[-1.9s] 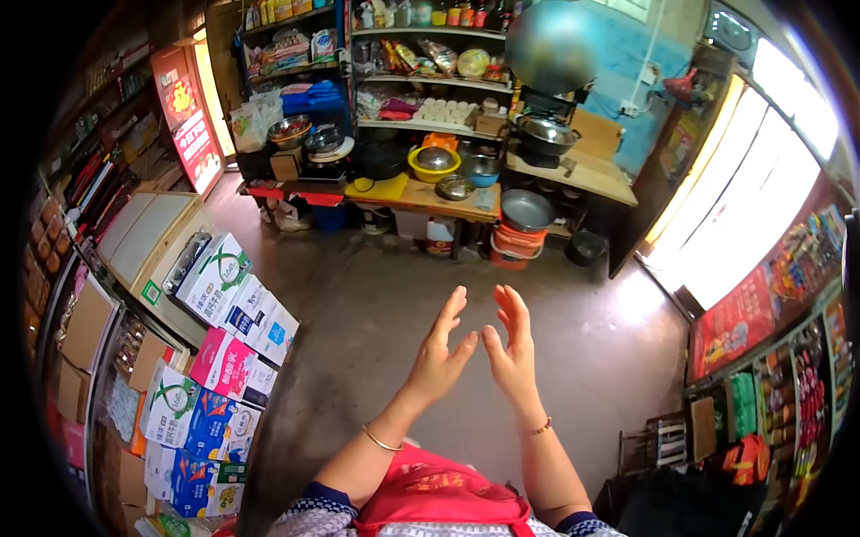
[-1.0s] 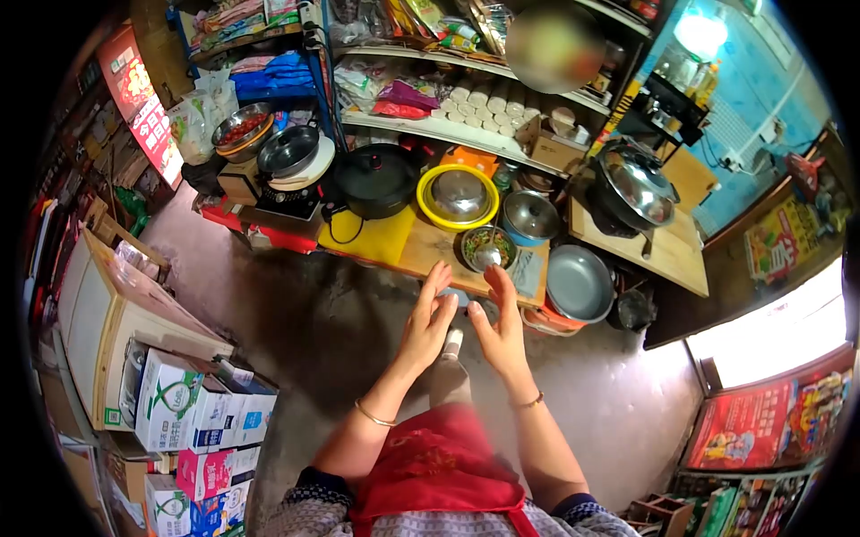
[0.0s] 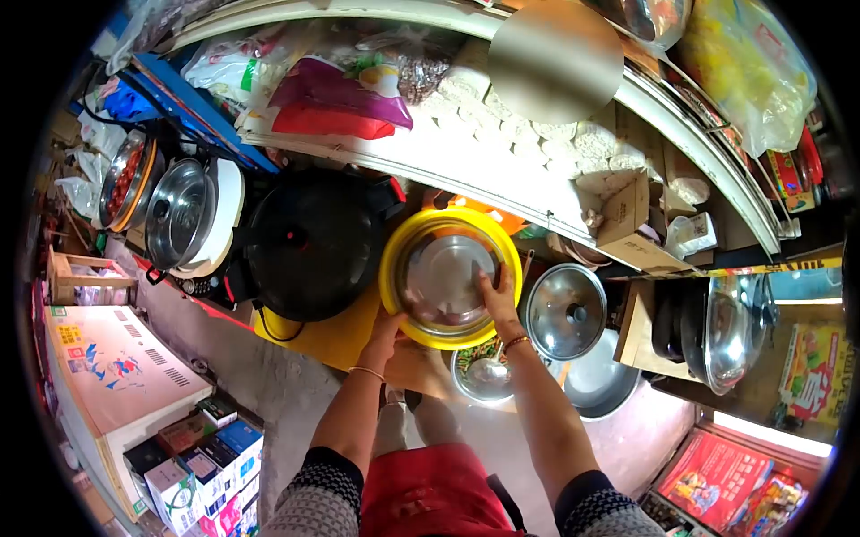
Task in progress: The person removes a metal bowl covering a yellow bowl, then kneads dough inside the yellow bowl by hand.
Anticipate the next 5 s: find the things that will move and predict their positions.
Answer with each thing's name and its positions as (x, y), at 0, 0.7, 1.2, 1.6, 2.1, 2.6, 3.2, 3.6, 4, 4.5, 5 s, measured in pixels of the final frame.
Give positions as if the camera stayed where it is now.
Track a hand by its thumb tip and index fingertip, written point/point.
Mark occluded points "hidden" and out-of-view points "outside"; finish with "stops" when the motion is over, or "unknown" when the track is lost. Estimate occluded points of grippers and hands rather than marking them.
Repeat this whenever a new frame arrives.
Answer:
yellow plastic bowl: (450, 278) (473, 335) (439, 385) (534, 471) (684, 483) (737, 417) (763, 349) (788, 362) (763, 351) (739, 347) (742, 354)
shallow stainless steel bowl: (447, 279) (477, 337) (435, 413) (537, 503) (698, 496) (748, 421) (768, 352) (787, 341) (767, 284) (735, 268) (728, 272)
left hand: (406, 313)/(402, 299) (415, 389)/(412, 368) (378, 432)/(376, 413) (441, 482)/(446, 463) (636, 470)/(640, 466) (705, 414)/(707, 405) (743, 358)/(737, 361) (790, 324)/(778, 318) (760, 315)/(756, 305) (728, 296)/(724, 287) (723, 296)/(715, 291)
right hand: (477, 272)/(502, 261) (535, 356)/(568, 332) (500, 445)/(506, 415) outside/(550, 518) (692, 518)/(687, 513) (749, 438)/(745, 436) (776, 364)/(771, 361) (788, 367)/(787, 363) (767, 339)/(773, 324) (754, 325)/(758, 313) (753, 338)/(761, 323)

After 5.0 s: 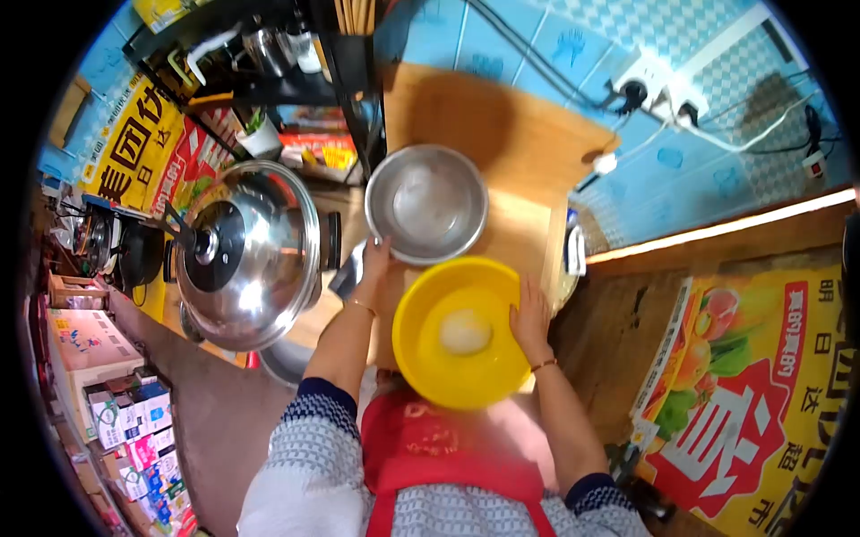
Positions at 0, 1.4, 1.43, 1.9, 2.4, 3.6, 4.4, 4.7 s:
lump of white dough: (465, 332) (459, 339) (465, 338) (461, 327) (465, 325) (469, 323) (461, 354) (456, 342)
left hand: (389, 238)/(384, 234) (428, 294)/(420, 288) (427, 296)/(420, 290) (426, 301)/(422, 297) stops
right hand: (513, 306)/(525, 277) (444, 325)/(452, 324) (444, 331)/(452, 329) (434, 317)/(439, 316) (430, 309)/(437, 311) (433, 316)/(440, 319) (434, 328)/(439, 328) (436, 312)/(442, 311)

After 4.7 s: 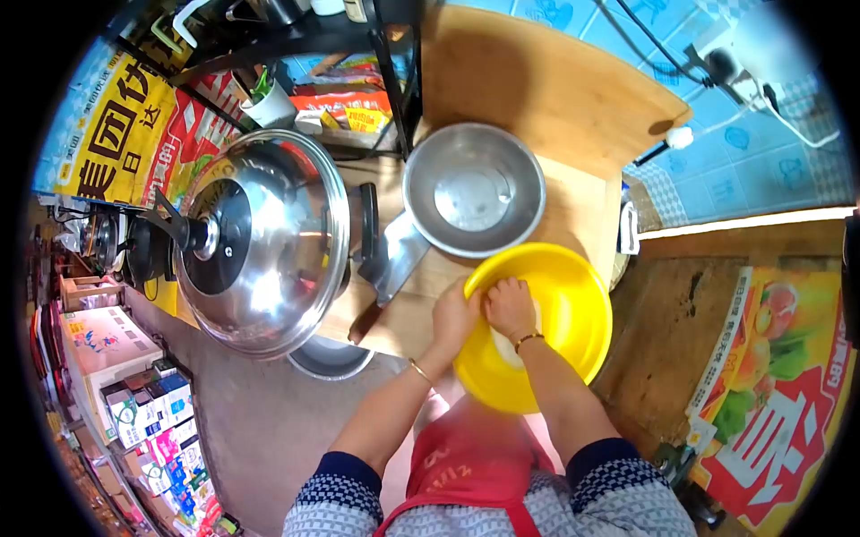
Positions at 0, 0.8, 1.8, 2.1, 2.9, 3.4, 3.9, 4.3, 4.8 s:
lump of white dough: (512, 336) (518, 327) (529, 320) (528, 319) (539, 339) (531, 328) (528, 320) (525, 318) (538, 331)
right hand: (485, 299)/(491, 298) (482, 297)/(490, 294) (489, 306)/(496, 304) (486, 299)/(493, 299) (496, 338)/(508, 339) (490, 322)/(497, 321) (481, 303)/(488, 302) (475, 302)/(482, 302) (492, 336)/(495, 333)

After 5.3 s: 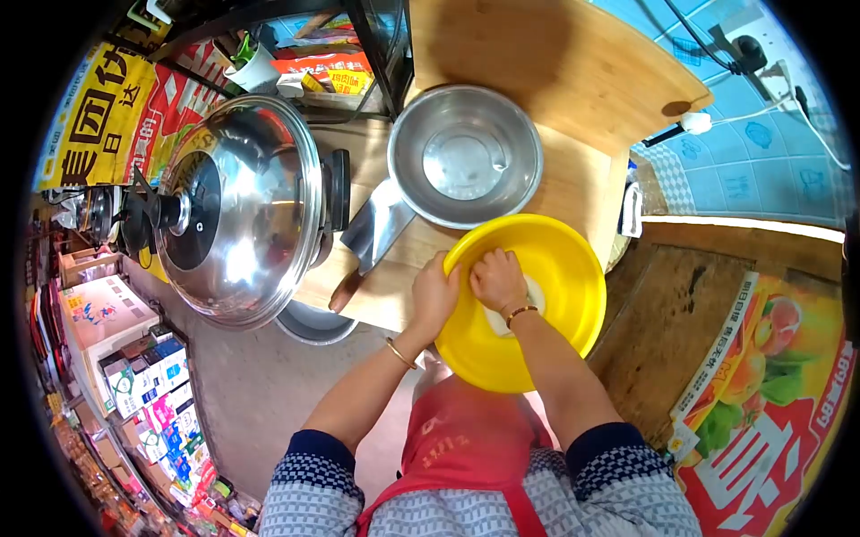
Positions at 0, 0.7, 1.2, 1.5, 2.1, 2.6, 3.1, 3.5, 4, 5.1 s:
lump of white dough: (516, 303) (507, 319) (525, 307) (521, 302) (517, 297) (515, 315) (523, 315) (524, 300) (518, 293) (527, 318)
right hand: (474, 273)/(479, 274) (473, 283)/(484, 287) (481, 293)/(490, 295) (477, 279)/(484, 279) (468, 269)/(475, 265) (474, 287)/(483, 288) (487, 306)/(493, 309) (481, 283)/(488, 287) (469, 273)/(475, 274) (484, 315)/(492, 314)

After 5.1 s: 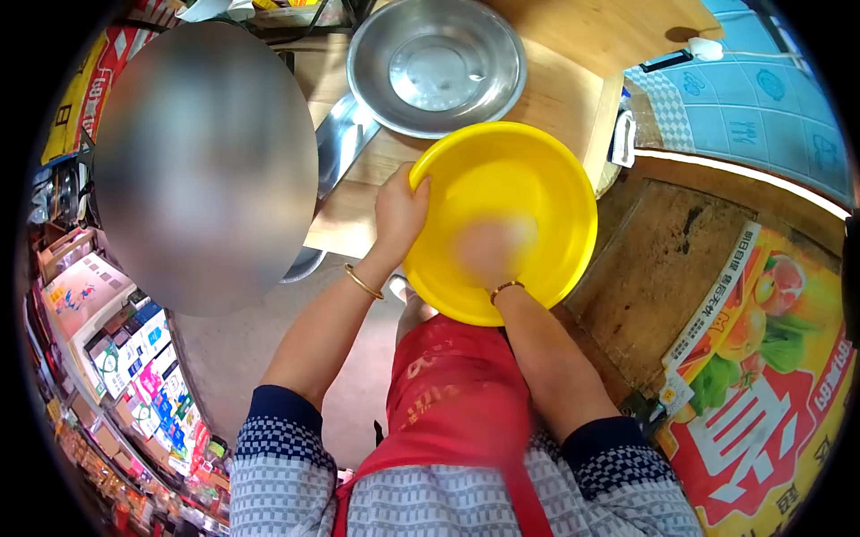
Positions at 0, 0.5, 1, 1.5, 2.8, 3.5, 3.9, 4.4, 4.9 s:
lump of white dough: (507, 242) (501, 220) (497, 212) (497, 244) (490, 233) (499, 235) (496, 226) (497, 217) (507, 258)
right hand: (458, 237)/(467, 236) (446, 211)/(454, 212) (428, 199)/(439, 200) (446, 237)/(456, 234) (453, 182)/(464, 186) (468, 208)/(472, 213) (458, 190)/(466, 193) (451, 181)/(456, 180) (470, 222)/(482, 230)

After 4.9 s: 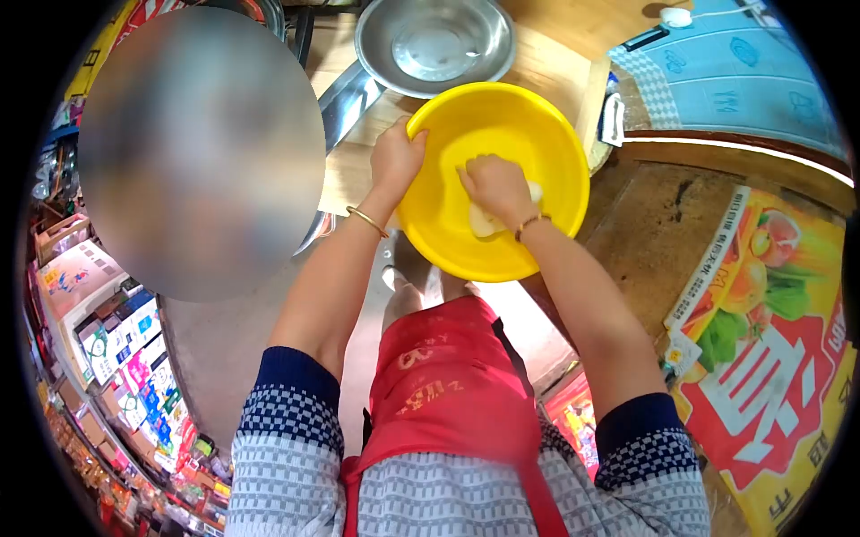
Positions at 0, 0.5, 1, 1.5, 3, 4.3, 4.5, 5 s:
yellow plastic bowl: (492, 181) (490, 174) (494, 166) (491, 173) (494, 149) (473, 178) stops
lump of white dough: (500, 212) (497, 198) (495, 183) (488, 181) (495, 160) (477, 185) stops
left hand: (425, 132)/(416, 126) (425, 131)/(418, 125) (426, 130)/(420, 126) (424, 131)/(419, 126) (427, 111)/(418, 109) (403, 151)/(396, 148) (406, 154)/(398, 148) (405, 149)/(395, 121)
right hand: (463, 176)/(476, 186) (459, 185)/(468, 191) (444, 167)/(452, 169) (425, 159)/(435, 162) (440, 124)/(450, 129) (427, 163)/(431, 159) (425, 162)/(430, 159) (421, 157)/(425, 154)

